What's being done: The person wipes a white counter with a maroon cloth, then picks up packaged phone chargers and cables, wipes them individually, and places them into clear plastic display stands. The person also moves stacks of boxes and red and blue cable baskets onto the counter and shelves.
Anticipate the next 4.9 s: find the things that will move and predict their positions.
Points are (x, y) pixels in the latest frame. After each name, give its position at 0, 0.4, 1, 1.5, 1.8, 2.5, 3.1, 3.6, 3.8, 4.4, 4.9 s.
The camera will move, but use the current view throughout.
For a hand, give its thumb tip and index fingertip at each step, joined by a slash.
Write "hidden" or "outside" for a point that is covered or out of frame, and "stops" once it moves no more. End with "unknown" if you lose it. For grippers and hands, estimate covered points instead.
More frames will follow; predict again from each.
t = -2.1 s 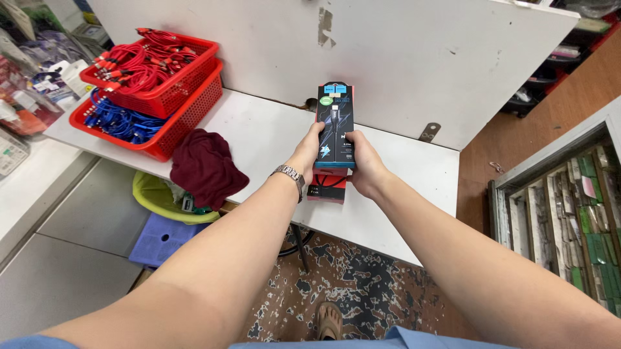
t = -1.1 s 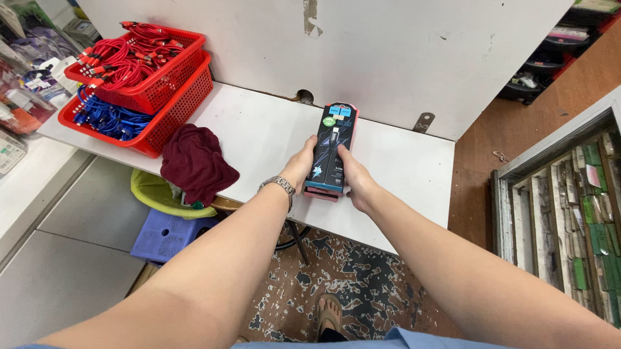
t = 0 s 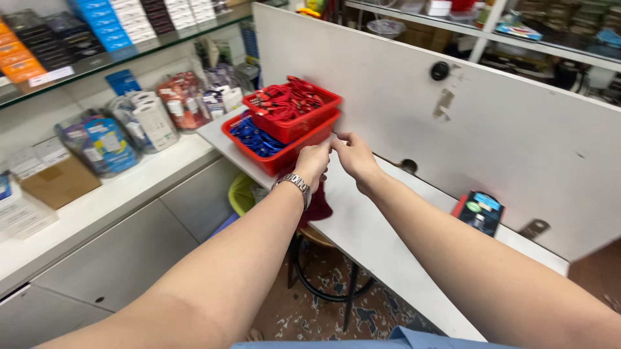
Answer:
stacked red baskets of red and blue cables: (284, 122) (284, 122) (298, 127) (296, 130) (266, 115) (138, 164) (153, 170) (152, 172) (151, 171) (135, 169) (105, 164)
left hand: (330, 146)/(333, 155) (254, 117)/(256, 126) (265, 90)/(268, 107) (272, 98)/(266, 116) (231, 89)/(222, 107) (96, 140)/(100, 154) (100, 154)/(105, 166) (113, 163)/(104, 169) (108, 158)/(99, 164) (103, 146)/(102, 145) (55, 128)/(55, 126)
right hand: (334, 140)/(340, 135) (304, 110)/(299, 117) (325, 114)/(316, 118) (324, 115)/(321, 120) (293, 95)/(294, 101) (154, 149)/(160, 151) (162, 164)/(166, 167) (161, 166)/(175, 167) (164, 167)/(177, 169) (146, 143)/(165, 143) (77, 116)/(91, 112)

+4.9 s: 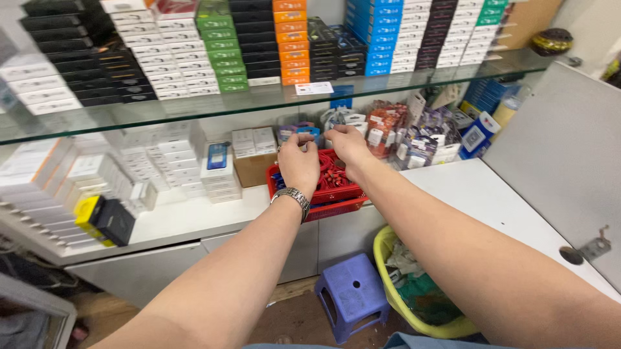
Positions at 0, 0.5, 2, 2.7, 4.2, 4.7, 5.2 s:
left hand: (311, 141)/(310, 138) (180, 149)/(181, 144) outside outside outside outside outside
right hand: (327, 133)/(334, 129) (205, 137)/(210, 130) (17, 85)/(27, 91) outside outside outside outside

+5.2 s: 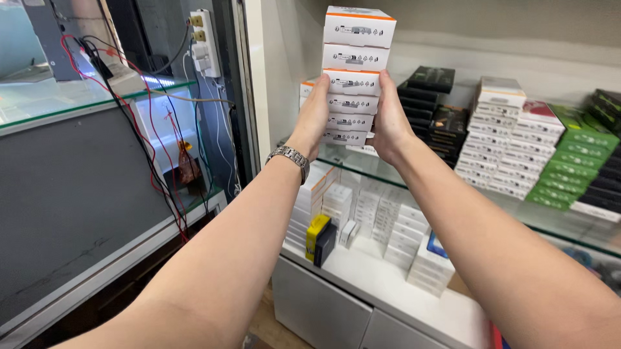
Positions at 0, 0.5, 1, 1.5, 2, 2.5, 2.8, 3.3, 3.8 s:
stack of white and orange charger boxes: (353, 78) (444, 141) outside hidden hidden hidden hidden hidden hidden
left hand: (323, 75)/(336, 74) (397, 152)/(390, 141) outside unknown
right hand: (386, 72)/(357, 79) (508, 157)/(442, 151) outside unknown

